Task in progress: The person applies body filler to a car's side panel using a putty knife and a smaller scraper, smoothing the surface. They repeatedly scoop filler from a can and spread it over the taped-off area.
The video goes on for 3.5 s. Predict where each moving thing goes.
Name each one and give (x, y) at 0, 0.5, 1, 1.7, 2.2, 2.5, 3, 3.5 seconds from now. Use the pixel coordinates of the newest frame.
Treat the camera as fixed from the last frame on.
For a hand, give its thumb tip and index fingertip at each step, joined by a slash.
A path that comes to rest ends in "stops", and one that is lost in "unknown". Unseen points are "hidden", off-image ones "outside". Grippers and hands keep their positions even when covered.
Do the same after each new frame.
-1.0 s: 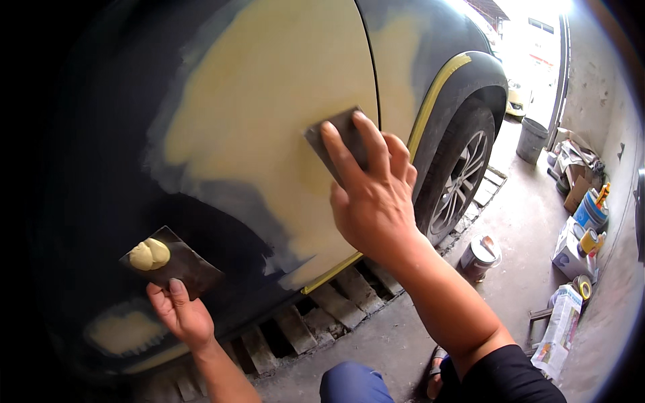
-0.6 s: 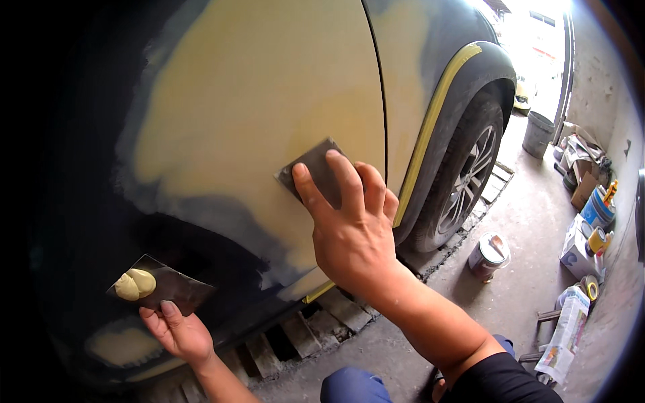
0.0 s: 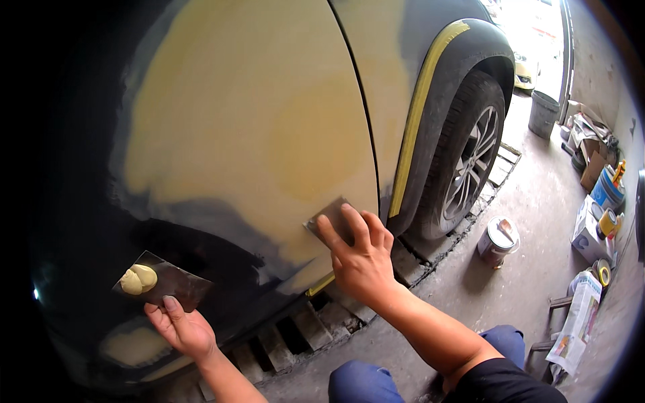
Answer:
wide metal putty knife with yellow filler: (163, 283) (162, 282) (179, 289) (186, 271) (186, 274) (187, 273) (282, 295) (314, 299)
small metal scraper: (333, 224) (341, 194) (315, 261) (361, 135) (350, 150) (365, 200) (360, 296) (373, 317)
left hand: (164, 302)/(157, 287) (162, 300)/(156, 285) (185, 308)/(180, 289) (184, 289)/(180, 272) (185, 293)/(180, 273) (185, 289)/(181, 271) (279, 314)/(272, 295) (328, 334)/(313, 302)
right hand: (341, 252)/(323, 221) (331, 225)/(357, 182) (320, 300)/(313, 248) (368, 177)/(371, 118) (363, 189)/(360, 137) (371, 230)/(373, 187) (377, 312)/(361, 287) (384, 316)/(380, 294)

